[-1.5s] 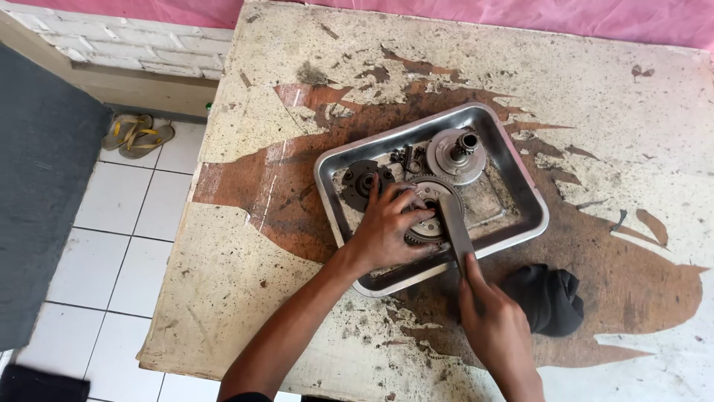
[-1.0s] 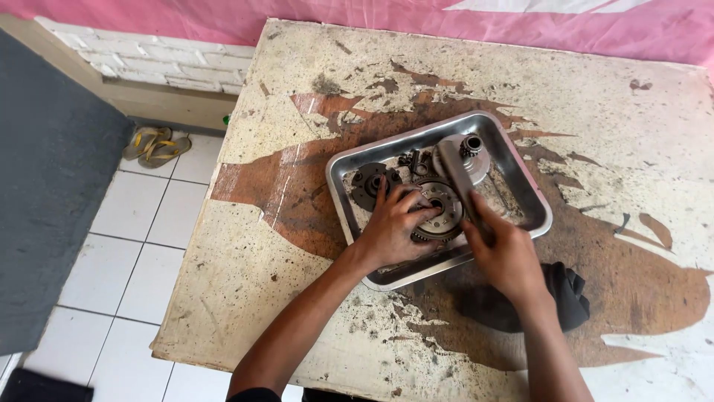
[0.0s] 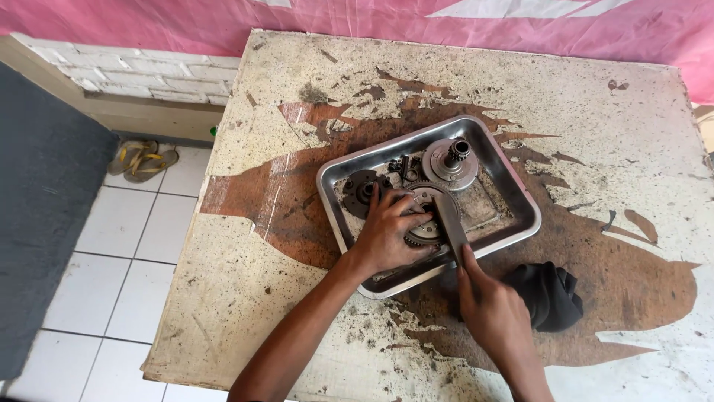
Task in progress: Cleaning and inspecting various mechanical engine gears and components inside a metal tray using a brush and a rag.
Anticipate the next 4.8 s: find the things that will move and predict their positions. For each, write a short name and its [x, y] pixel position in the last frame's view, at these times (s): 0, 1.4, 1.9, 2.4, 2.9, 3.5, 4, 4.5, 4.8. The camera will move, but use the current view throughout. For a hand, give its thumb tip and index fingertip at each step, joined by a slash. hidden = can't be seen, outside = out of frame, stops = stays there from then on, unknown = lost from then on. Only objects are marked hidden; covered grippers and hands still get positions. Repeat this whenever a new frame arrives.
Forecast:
wooden-handled wire brush: [455, 236] [448, 220] [455, 227] [443, 207] [433, 189] [453, 221] [454, 224] [480, 215] [454, 219]
right hand: [464, 276]/[469, 250] [449, 260]/[451, 231] [468, 268]/[474, 237] [448, 254]/[454, 225] [437, 219]/[438, 193] [466, 257]/[468, 232] [465, 265]/[470, 237] [495, 265]/[497, 239] [461, 257]/[469, 231]

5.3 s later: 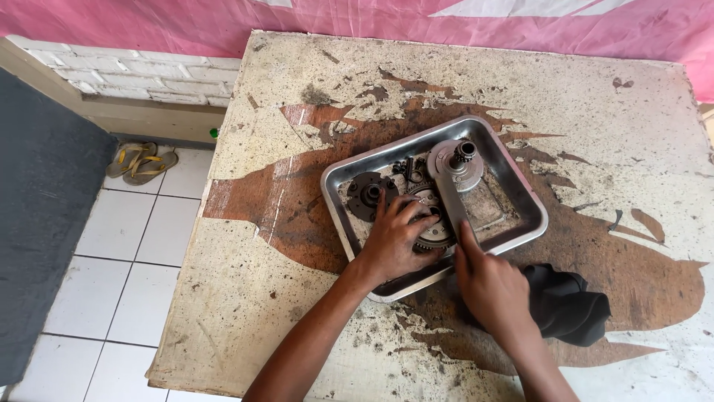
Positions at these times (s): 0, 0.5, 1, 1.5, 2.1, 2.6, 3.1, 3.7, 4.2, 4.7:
wooden-handled wire brush: [455, 210] [478, 237] [452, 208] [438, 187] [465, 228] [461, 230] [494, 213] [450, 203] [436, 189] [470, 236]
right hand: [461, 250]/[469, 220] [495, 283]/[495, 255] [457, 249]/[463, 215] [453, 220]/[447, 194] [472, 269]/[469, 239] [469, 273]/[473, 244] [491, 261]/[498, 220] [451, 240]/[447, 209] [445, 220]/[442, 191] [481, 276]/[484, 243]

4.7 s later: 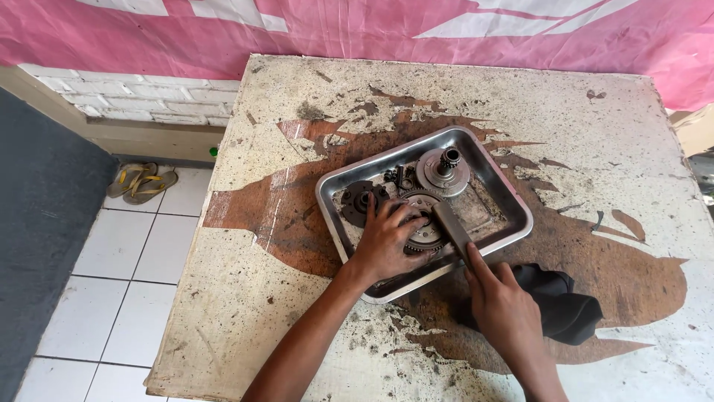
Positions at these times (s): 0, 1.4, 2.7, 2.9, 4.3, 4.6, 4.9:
wooden-handled wire brush: [459, 237] [452, 220] [445, 221] [436, 202] [448, 236] [433, 192] [478, 196]
right hand: [470, 275]/[472, 244] [457, 249]/[458, 225] [450, 253]/[457, 223] [437, 231]/[443, 207] [449, 277]/[458, 244] [431, 218]/[439, 190] [485, 237]/[493, 205]

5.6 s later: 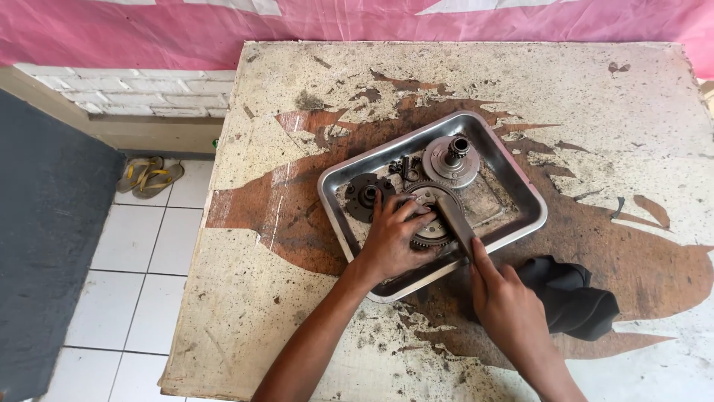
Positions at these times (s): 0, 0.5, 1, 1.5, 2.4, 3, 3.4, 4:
wooden-handled wire brush: [463, 231] [475, 182] [456, 209] [454, 218] [451, 201] [455, 192] [475, 239] [465, 231]
right hand: [474, 270]/[477, 237] [476, 216]/[481, 188] [463, 246]/[471, 214] [460, 250]/[467, 217] [456, 230]/[460, 204] [460, 221]/[469, 190] [490, 281]/[496, 246] [473, 272]/[478, 239]

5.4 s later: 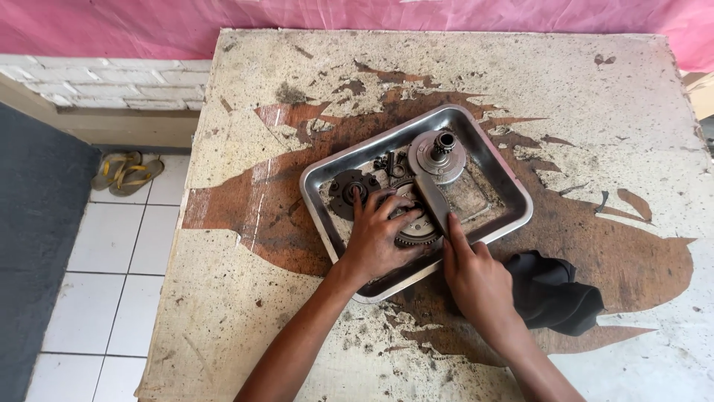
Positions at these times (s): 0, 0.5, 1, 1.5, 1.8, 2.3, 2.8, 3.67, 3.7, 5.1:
wooden-handled wire brush: [441, 211] [461, 221] [442, 206] [435, 176] [453, 229] [450, 213] [428, 184] [432, 198] [432, 197] [435, 213]
right hand: [446, 246]/[451, 216] [482, 258]/[479, 225] [448, 241]/[448, 212] [442, 202]/[443, 179] [466, 263]/[469, 232] [459, 252]/[460, 219] [439, 200]/[437, 174] [443, 234]/[440, 202] [441, 232]/[438, 200] [439, 252]/[439, 219]

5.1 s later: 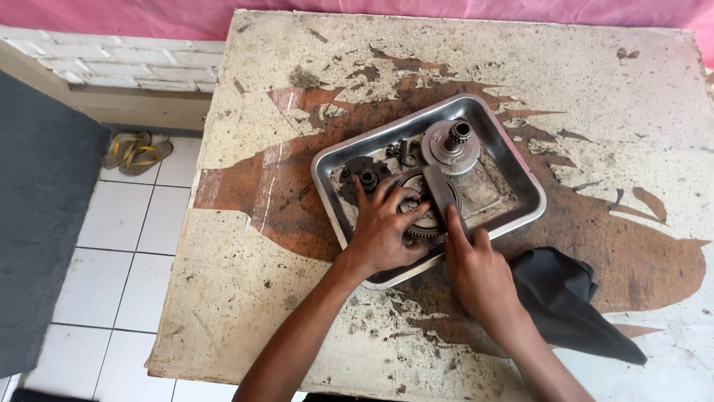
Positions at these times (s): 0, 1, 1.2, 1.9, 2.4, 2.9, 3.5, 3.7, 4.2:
wooden-handled wire brush: [445, 203] [461, 208] [455, 226] [443, 210] [476, 206] [439, 190] [457, 183] [456, 222] [439, 194]
right hand: [448, 243]/[449, 209] [469, 242]/[475, 192] [465, 267]/[467, 224] [444, 244]/[445, 211] [482, 242]/[485, 205] [439, 219]/[442, 190] [474, 218]/[470, 186] [467, 261]/[468, 224] [442, 226]/[445, 193]

